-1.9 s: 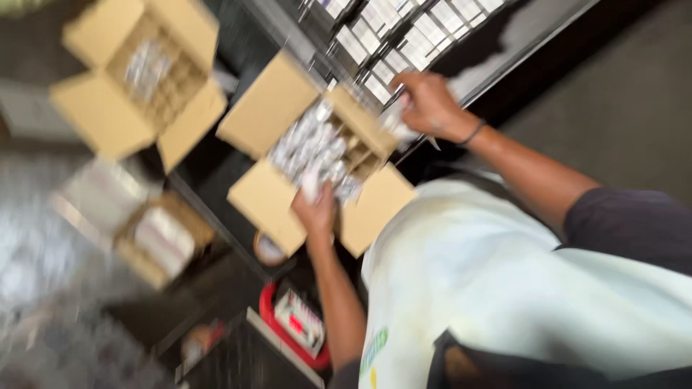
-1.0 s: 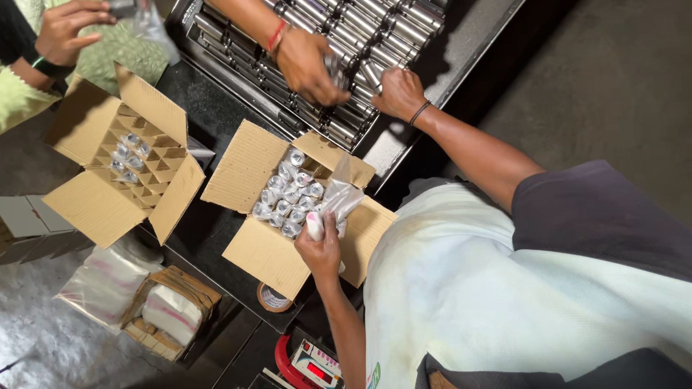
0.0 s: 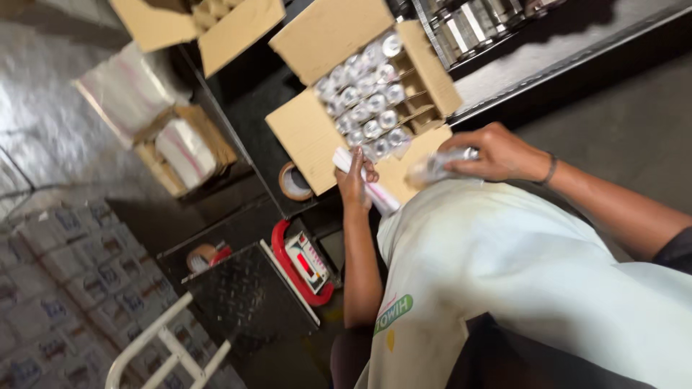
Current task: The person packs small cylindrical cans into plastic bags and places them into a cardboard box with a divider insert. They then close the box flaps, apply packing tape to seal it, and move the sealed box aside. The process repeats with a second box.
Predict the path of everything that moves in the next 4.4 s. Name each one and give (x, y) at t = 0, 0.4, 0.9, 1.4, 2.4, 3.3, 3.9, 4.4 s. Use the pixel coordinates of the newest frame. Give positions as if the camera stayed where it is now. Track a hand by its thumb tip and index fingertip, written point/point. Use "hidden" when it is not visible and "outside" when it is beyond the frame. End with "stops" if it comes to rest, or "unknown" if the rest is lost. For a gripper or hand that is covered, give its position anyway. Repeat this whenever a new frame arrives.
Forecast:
bundle of plastic bags: (364, 182) (365, 183) (387, 155) (381, 125) (381, 175) (391, 119) (384, 121) (387, 162)
small steel can: (452, 159) (412, 130) hidden hidden hidden hidden hidden hidden
small steel can: hidden hidden hidden hidden hidden hidden (451, 70) (436, 112)
left hand: (360, 147)/(363, 152) (361, 155)/(358, 153) (367, 134)/(372, 123) (395, 128)/(390, 132) (377, 139)/(381, 143) (406, 121)/(403, 119) (398, 114)/(394, 119) (381, 127)/(386, 127)
right hand: (446, 162)/(440, 145) (408, 145)/(413, 125) (394, 129)/(393, 119) (455, 99)/(454, 60) (420, 131)/(418, 113) (425, 129)/(418, 105) (467, 61)/(466, 83) (439, 125)/(431, 108)

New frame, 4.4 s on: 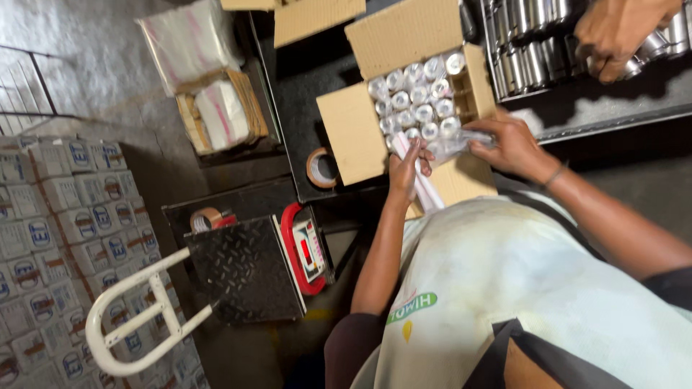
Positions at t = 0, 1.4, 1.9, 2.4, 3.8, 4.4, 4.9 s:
bundle of plastic bags: (415, 173) (391, 132) (426, 149) (412, 175) (419, 137) (413, 175) (430, 164)
small steel can: hidden hidden (451, 137) (466, 130) hidden (472, 128) (472, 128)
small steel can: hidden hidden hidden hidden (483, 125) (463, 110) (463, 101)
left hand: (419, 138)/(423, 140) (414, 134)/(408, 139) (436, 142)/(436, 136) (416, 146)/(419, 151) (439, 135)/(434, 135) (419, 143)/(419, 148) (417, 139)/(418, 128)
right hand: (473, 151)/(469, 134) (488, 67)/(503, 38) (458, 134)/(456, 123) (465, 142)/(460, 120) (507, 115)/(492, 126) (455, 122)/(445, 100) (448, 127)/(450, 129)

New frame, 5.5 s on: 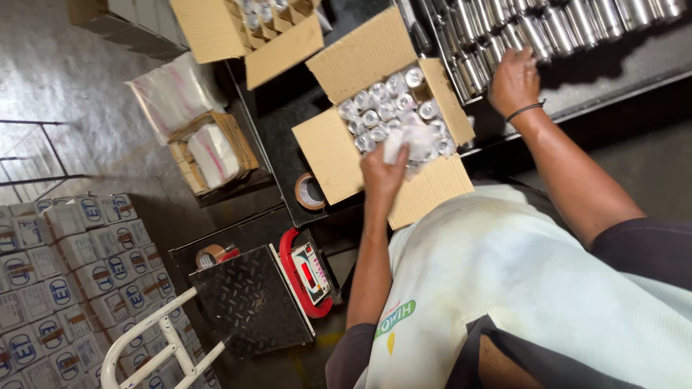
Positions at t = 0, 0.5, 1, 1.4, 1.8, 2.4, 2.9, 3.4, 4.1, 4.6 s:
cardboard box with dividers: (391, 121) (391, 121) (391, 121) (391, 121) (392, 138) (384, 169) stops
bundle of plastic bags: (393, 147) (426, 164) (373, 208) (376, 212) (369, 211) (311, 189) (369, 180) (395, 173) (370, 201) (369, 202)
roll of brown packing tape: (310, 191) (310, 191) (310, 191) (310, 191) (310, 191) (310, 191) (310, 191) (311, 189) (386, 159) (387, 157)
small steel can: hidden (441, 135) (422, 92) (427, 94) (426, 113) hidden hidden hidden hidden hidden
left hand: (403, 145)/(397, 142) (423, 156)/(427, 150) (375, 186)/(378, 187) (386, 213)/(377, 207) (378, 187)/(378, 187) (350, 182)/(314, 175) (381, 168)/(370, 148) (399, 183)/(390, 157) (410, 178)/(396, 159) (409, 177)/(393, 158)
right hand: (486, 78)/(510, 60) (439, 145)/(433, 133) (414, 105)/(418, 81) (420, 117)/(418, 89) (447, 169)/(450, 171) (398, 200)/(399, 160) (418, 177)/(418, 139) (318, 210)/(314, 203) (394, 170)/(388, 162) (402, 180)/(394, 159)

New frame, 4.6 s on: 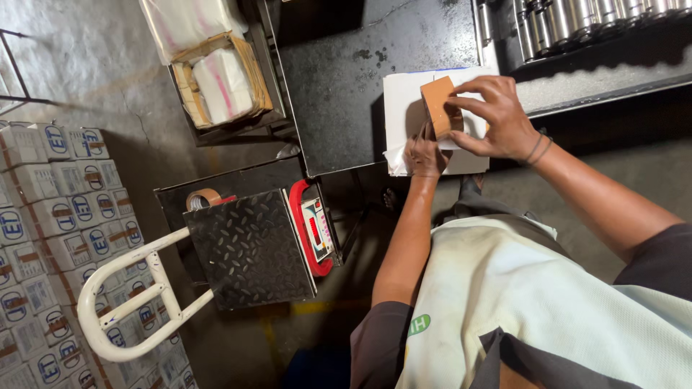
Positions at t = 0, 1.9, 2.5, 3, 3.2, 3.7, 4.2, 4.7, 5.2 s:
cardboard box with dividers: (435, 121) hidden (455, 141) (293, 261) (286, 260) (284, 250) (340, 211) (603, 308) outside
bundle of plastic bags: (400, 160) (363, 189) (407, 204) (318, 316) (332, 319) (260, 316) (360, 273) (684, 287) hidden
roll of brown packing tape: (440, 107) (361, 158) (424, 250) stops
left hand: (450, 138)/(439, 113) (375, 173)/(363, 163) (416, 209)/(408, 198) (319, 295)/(315, 293) (331, 301)/(329, 299) (253, 300)/(252, 292) (355, 264)/(347, 263) (653, 302)/(651, 296) outside

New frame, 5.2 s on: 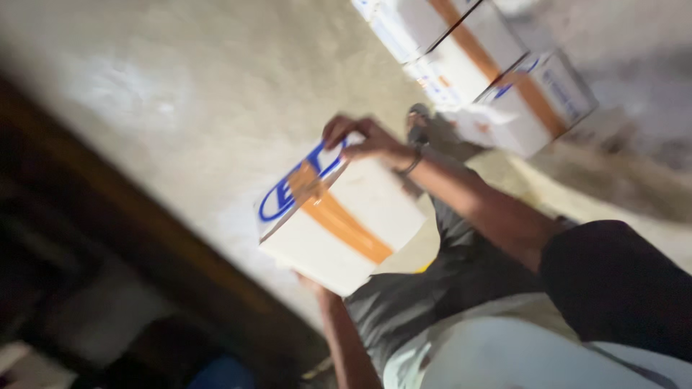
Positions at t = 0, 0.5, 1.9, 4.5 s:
cardboard box with dividers: (337, 216) (485, 93) hidden hidden
bundle of plastic bags: hidden hidden (476, 369) outside
roll of brown packing tape: (399, 332) (399, 332) (415, 377) outside
left hand: (339, 245)/(321, 230) (487, 121)/(482, 110) (457, 361)/(453, 360) outside
right hand: (334, 167)/(319, 158) (413, 112)/(391, 67) outside/(414, 386) outside

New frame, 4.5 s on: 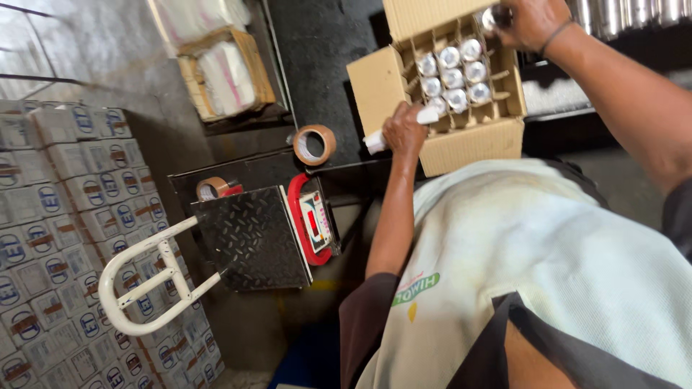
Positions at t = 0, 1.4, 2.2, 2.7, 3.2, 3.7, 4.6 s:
bundle of plastic bags: (402, 128) (439, 108) (422, 161) (410, 161) (435, 108) (434, 116) (416, 180)
left hand: (415, 112)/(422, 100) (457, 101)/(451, 100) (430, 136)/(421, 121) (421, 134)/(418, 121) (456, 114)/(450, 108) (449, 108)/(441, 109) (406, 156)/(408, 151)

